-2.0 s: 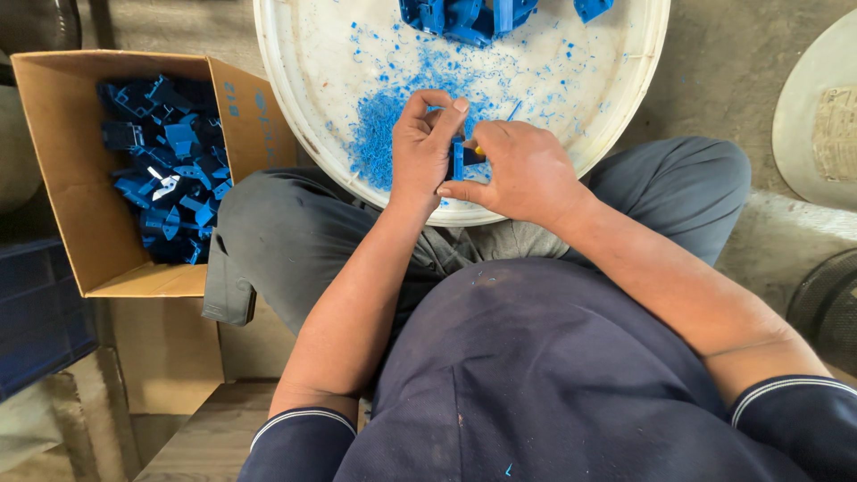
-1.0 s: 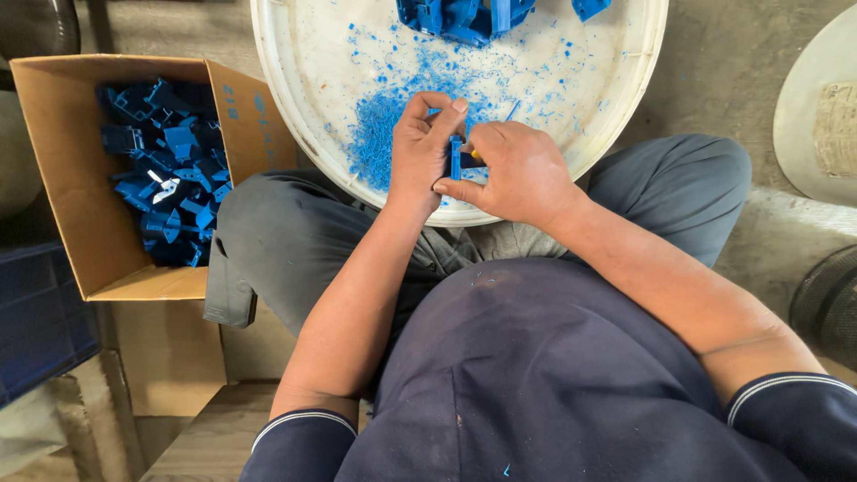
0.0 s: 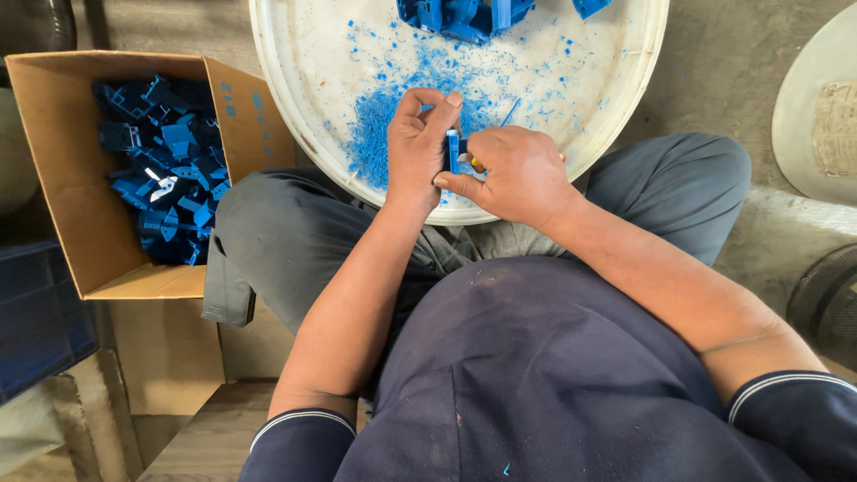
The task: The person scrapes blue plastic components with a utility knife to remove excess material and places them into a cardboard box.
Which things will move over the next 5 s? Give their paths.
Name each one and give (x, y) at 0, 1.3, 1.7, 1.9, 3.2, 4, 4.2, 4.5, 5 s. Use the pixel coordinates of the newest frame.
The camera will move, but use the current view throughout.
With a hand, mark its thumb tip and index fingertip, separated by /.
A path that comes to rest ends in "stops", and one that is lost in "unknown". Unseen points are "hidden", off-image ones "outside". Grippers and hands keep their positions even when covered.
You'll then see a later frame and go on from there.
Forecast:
blue plastic component: (451, 151) (461, 133) (462, 138) (462, 142) (455, 115) (452, 116) (453, 128) (452, 140) (456, 139)
yellow utility knife: (477, 163) (495, 127) (491, 133) (489, 137) (495, 139) (492, 147) (491, 149) (478, 145) (473, 145)
left hand: (454, 97)/(444, 104) (438, 95)/(444, 127) (445, 96)/(445, 134) (446, 98)/(448, 135) (452, 118)/(450, 121) (460, 115)/(454, 124) (456, 100)/(450, 116) (434, 86)/(442, 118) (440, 86)/(443, 121)
right hand: (440, 188)/(484, 168) (456, 177)/(491, 124) (451, 188)/(491, 133) (449, 186)/(494, 138) (455, 154)/(496, 149) (466, 145)/(497, 160) (466, 155)/(495, 162) (485, 136)/(483, 147) (473, 151)/(474, 144)

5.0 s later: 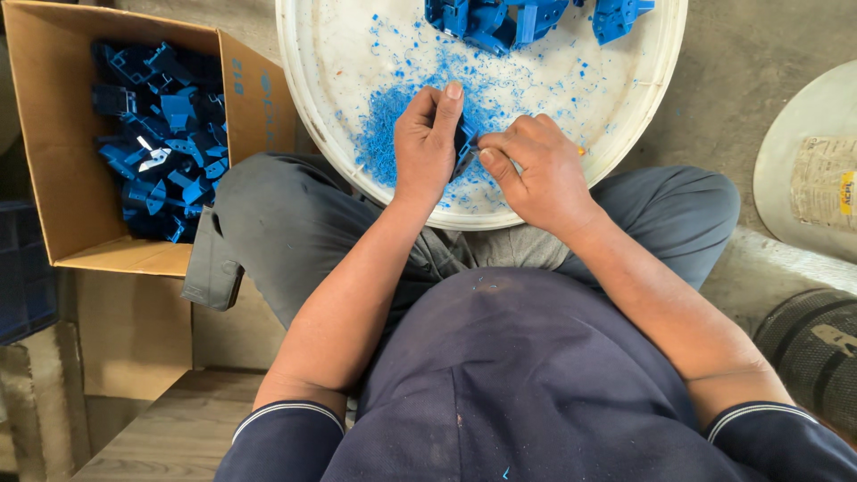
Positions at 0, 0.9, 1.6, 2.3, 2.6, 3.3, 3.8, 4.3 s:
yellow utility knife: (482, 149) (481, 149) (482, 151) (516, 109) (515, 137) (498, 144) (493, 149) (488, 156)
left hand: (454, 88)/(452, 122) (455, 88)/(452, 123) (459, 91)/(453, 127) (456, 91)/(455, 119) (468, 97)/(465, 117) (473, 101)/(466, 126) (476, 101)/(466, 127) (475, 92)/(466, 118)
right hand: (482, 155)/(482, 148) (485, 151)/(484, 149) (480, 153)/(482, 149) (518, 114)/(507, 110) (492, 149)/(499, 128) (457, 192)/(493, 144) (455, 192)/(494, 147) (460, 180)/(490, 158)

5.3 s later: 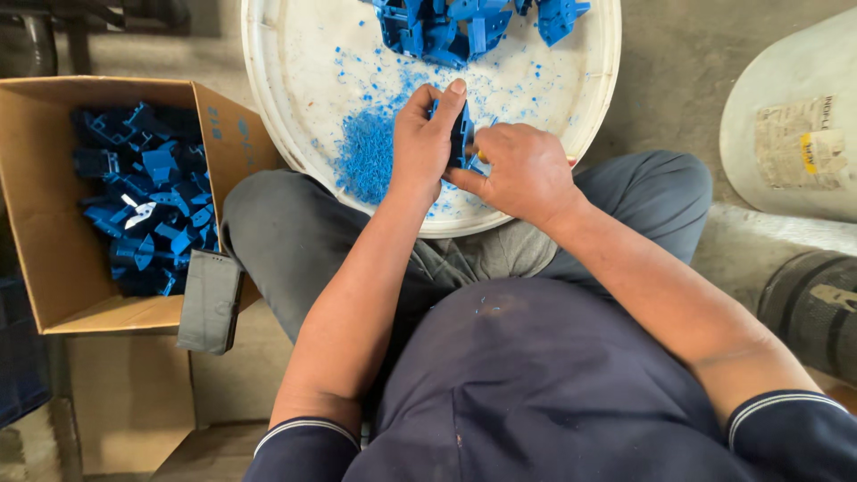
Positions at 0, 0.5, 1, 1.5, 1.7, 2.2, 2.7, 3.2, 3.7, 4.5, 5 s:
blue plastic component: (461, 134) (458, 137) (458, 140) (447, 128) (448, 122) (454, 124) (449, 137) (457, 142) stops
yellow utility knife: (481, 154) (481, 149) (479, 157) (484, 151) (488, 144) (485, 152) (484, 123) (475, 115) (471, 122) (491, 150) (487, 150)
left hand: (457, 85)/(450, 116) (456, 87)/(450, 120) (455, 88)/(448, 120) (414, 79)/(420, 105) (408, 84)/(422, 100) (414, 86)/(428, 104) (422, 82)/(432, 109) (439, 89)/(442, 117) (442, 89)/(442, 118) stops
right hand: (450, 180)/(484, 159) (451, 180)/(484, 154) (442, 181)/(485, 162) (444, 171)/(481, 162) (447, 160)/(484, 154) (454, 154)/(492, 169) (489, 119)/(497, 122) (475, 111)/(493, 112) (473, 117)/(491, 118) (455, 181)/(479, 145) (451, 177)/(482, 150)

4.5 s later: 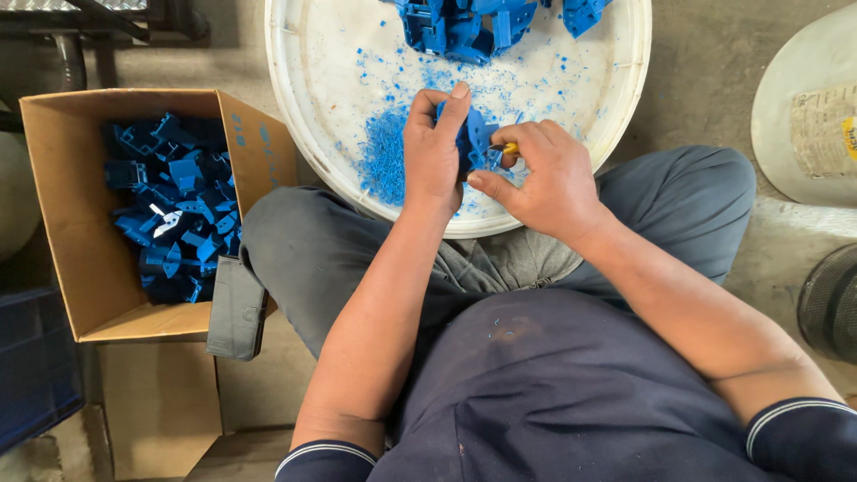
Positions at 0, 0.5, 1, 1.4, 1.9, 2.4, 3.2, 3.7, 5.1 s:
yellow utility knife: (509, 149) (505, 148) (498, 156) (509, 161) (511, 148) (508, 154) (515, 149) (508, 163) (528, 134)
left hand: (458, 87)/(452, 110) (461, 89)/(454, 112) (468, 90)/(456, 111) (462, 85)/(453, 109) (454, 95)/(456, 106) (457, 96)/(458, 109) (443, 91)/(461, 107) (449, 93)/(459, 114) (464, 117)/(465, 90)
right hand: (471, 182)/(497, 143) (467, 178)/(499, 148) (464, 184)/(498, 157) (471, 185)/(499, 168) (470, 178)/(505, 151) (469, 179)/(508, 156) (474, 181)/(510, 153) (471, 178)/(517, 168) (500, 139)/(509, 142)

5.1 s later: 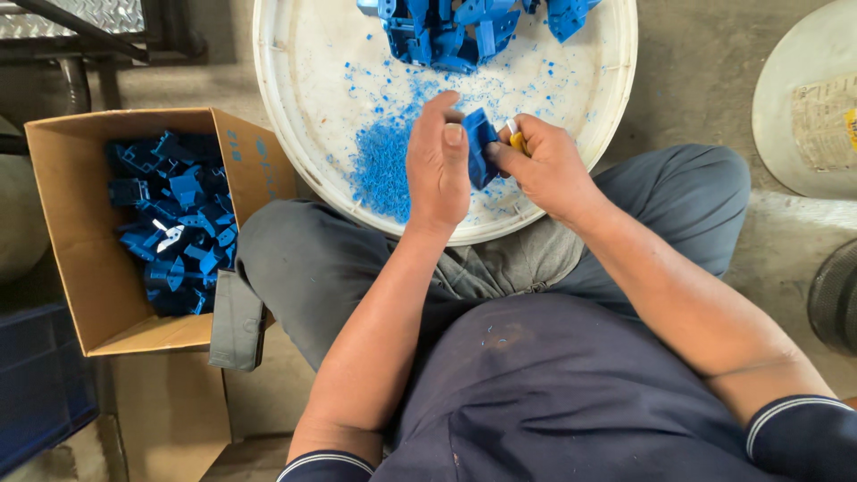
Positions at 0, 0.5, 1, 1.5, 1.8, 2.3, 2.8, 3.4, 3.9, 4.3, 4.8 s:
blue plastic component: (479, 147) (463, 140) (436, 152) (445, 152) (446, 152) (445, 156) (430, 137) (444, 149) (446, 138) (437, 146) (444, 151)
yellow utility knife: (517, 141) (512, 204) (511, 207) (477, 182) (462, 200) (472, 194) (484, 172) (478, 177) (487, 159) (486, 174) (475, 191)
left hand: (449, 128)/(451, 101) (445, 118)/(453, 124) (421, 132)/(417, 124) (435, 134)/(423, 131) (434, 136)/(425, 132) (433, 138)/(426, 140) (410, 120)/(405, 119) (430, 128)/(421, 124) (433, 121)/(420, 94) (427, 115)/(420, 123) (431, 128)/(424, 133)
right hand: (489, 147)/(498, 149) (491, 165)/(490, 159) (523, 226)/(506, 212) (484, 199)/(484, 179) (473, 208)/(462, 215) (477, 210)/(471, 187) (489, 197)/(482, 161) (483, 197)/(476, 169) (496, 183)/(488, 141) (492, 192)/(484, 155) (483, 205)/(466, 177)

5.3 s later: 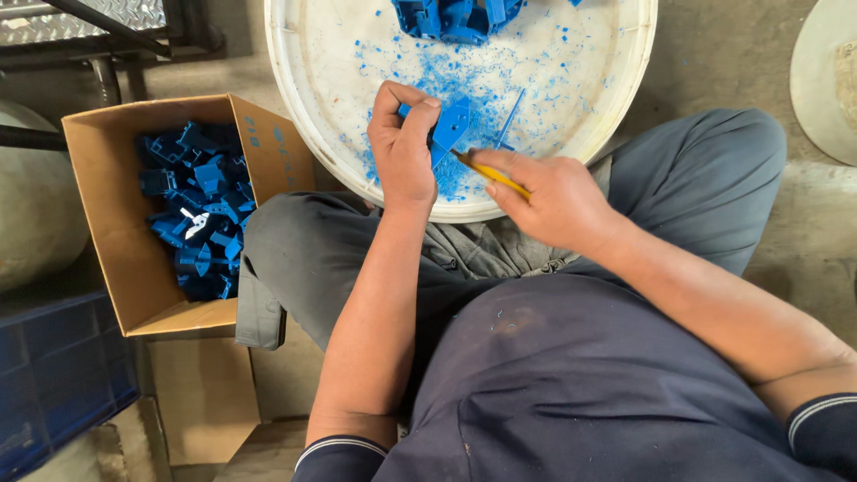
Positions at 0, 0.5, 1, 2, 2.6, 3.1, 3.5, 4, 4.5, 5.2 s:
blue plastic component: (449, 127) (449, 126) (446, 125) (470, 131) (464, 150) (474, 159) (472, 161) (470, 158) (466, 150) (463, 145)
yellow utility knife: (497, 177) (493, 174) (502, 151) (513, 139) (514, 162) (505, 173) (501, 174) (493, 172) (493, 162) (498, 146)
left hand: (430, 103)/(423, 113) (430, 104)/(423, 116) (425, 103)/(418, 115) (502, 153)/(467, 105) (499, 186)/(479, 126) (494, 192)/(492, 141) (493, 194)/(491, 148) (504, 185)/(488, 145) (508, 176)/(482, 139) (515, 165)/(477, 121)
right hand: (492, 186)/(479, 151) (490, 184)/(475, 151) (505, 175)/(500, 138) (505, 138)/(497, 149) (515, 172)/(507, 153) (505, 181)/(508, 167) (502, 185)/(510, 167) (507, 179)/(505, 163) (514, 173)/(503, 157) (516, 160)/(507, 145)

